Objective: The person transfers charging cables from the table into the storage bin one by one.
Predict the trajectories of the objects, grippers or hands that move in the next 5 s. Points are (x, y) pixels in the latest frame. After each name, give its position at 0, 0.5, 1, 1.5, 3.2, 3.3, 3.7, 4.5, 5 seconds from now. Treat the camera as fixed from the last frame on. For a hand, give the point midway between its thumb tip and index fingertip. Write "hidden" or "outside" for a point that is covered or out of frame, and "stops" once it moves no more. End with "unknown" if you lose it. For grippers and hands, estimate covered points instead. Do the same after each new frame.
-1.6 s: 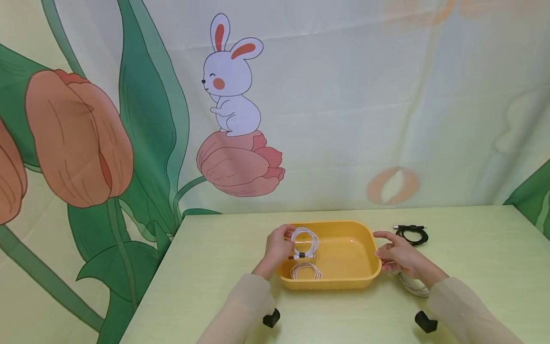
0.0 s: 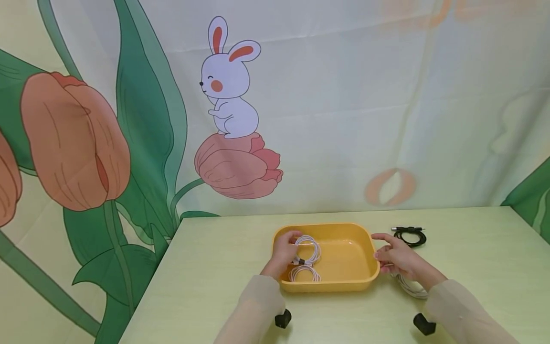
left hand: (290, 234) (290, 234) (291, 237) (295, 238) (296, 230) (295, 230) (291, 229) (278, 229) (271, 231)

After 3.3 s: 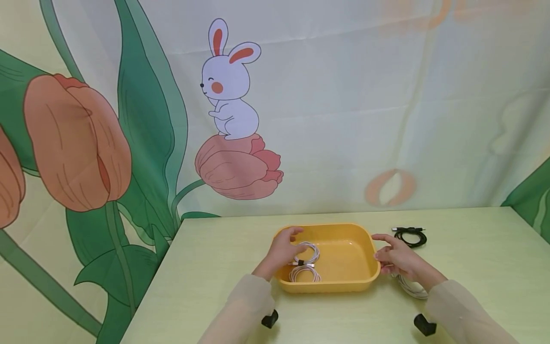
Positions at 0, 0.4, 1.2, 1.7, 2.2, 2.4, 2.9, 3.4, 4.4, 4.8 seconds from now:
left hand: (295, 230) (291, 229) (278, 229) (271, 232) (268, 235) stops

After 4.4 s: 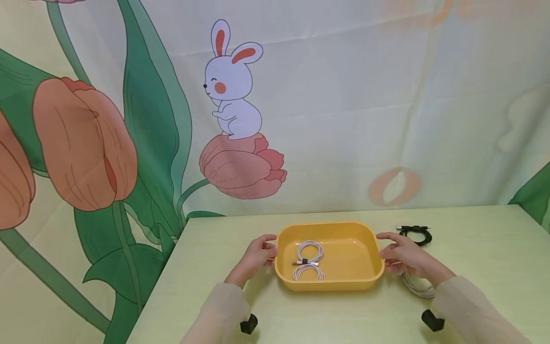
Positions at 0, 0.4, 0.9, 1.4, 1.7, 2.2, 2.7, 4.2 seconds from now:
right hand: (360, 236) (369, 237) (375, 238) (383, 238) (388, 239) (394, 242) (402, 244) (407, 253)

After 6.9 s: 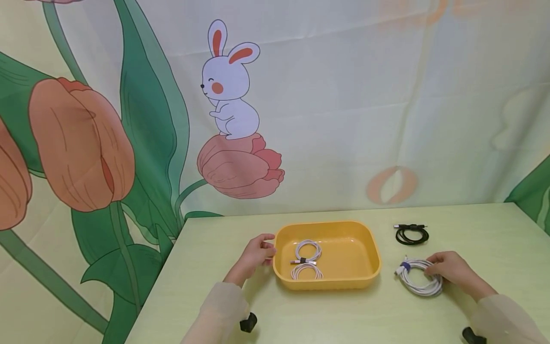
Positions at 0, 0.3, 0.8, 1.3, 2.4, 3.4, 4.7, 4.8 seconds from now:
large white coiled cable with blue strap: (420, 278) (420, 277) (420, 278) (423, 279) (418, 275) (412, 268) (386, 250) (382, 249)
right hand: (403, 257) (402, 257) (403, 256) (405, 257) (400, 254) (392, 246) (374, 231) (372, 231)

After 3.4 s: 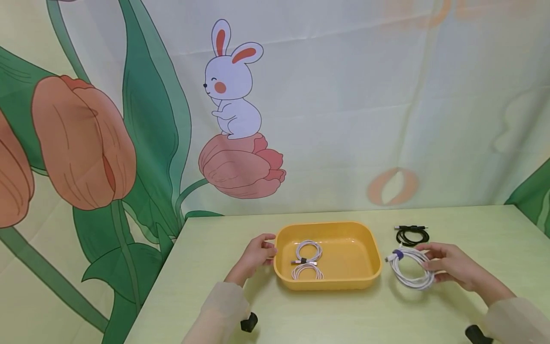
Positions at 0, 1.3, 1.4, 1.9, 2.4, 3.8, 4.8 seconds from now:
large white coiled cable with blue strap: (412, 269) (387, 250) (383, 249) (369, 248) (357, 248) (337, 252) (338, 251)
right hand: (393, 247) (375, 232) (373, 231) (359, 231) (349, 231) (331, 234) (333, 235)

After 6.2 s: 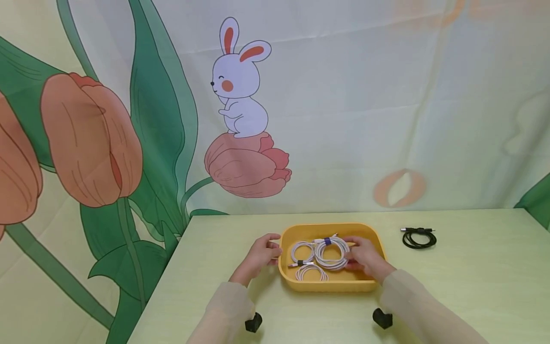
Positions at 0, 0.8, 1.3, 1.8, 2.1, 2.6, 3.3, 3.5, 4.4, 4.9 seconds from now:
right hand: (329, 239) (330, 240) (330, 241) (330, 241) (329, 239) (332, 232) (335, 226) (337, 222) (348, 213) (361, 209)

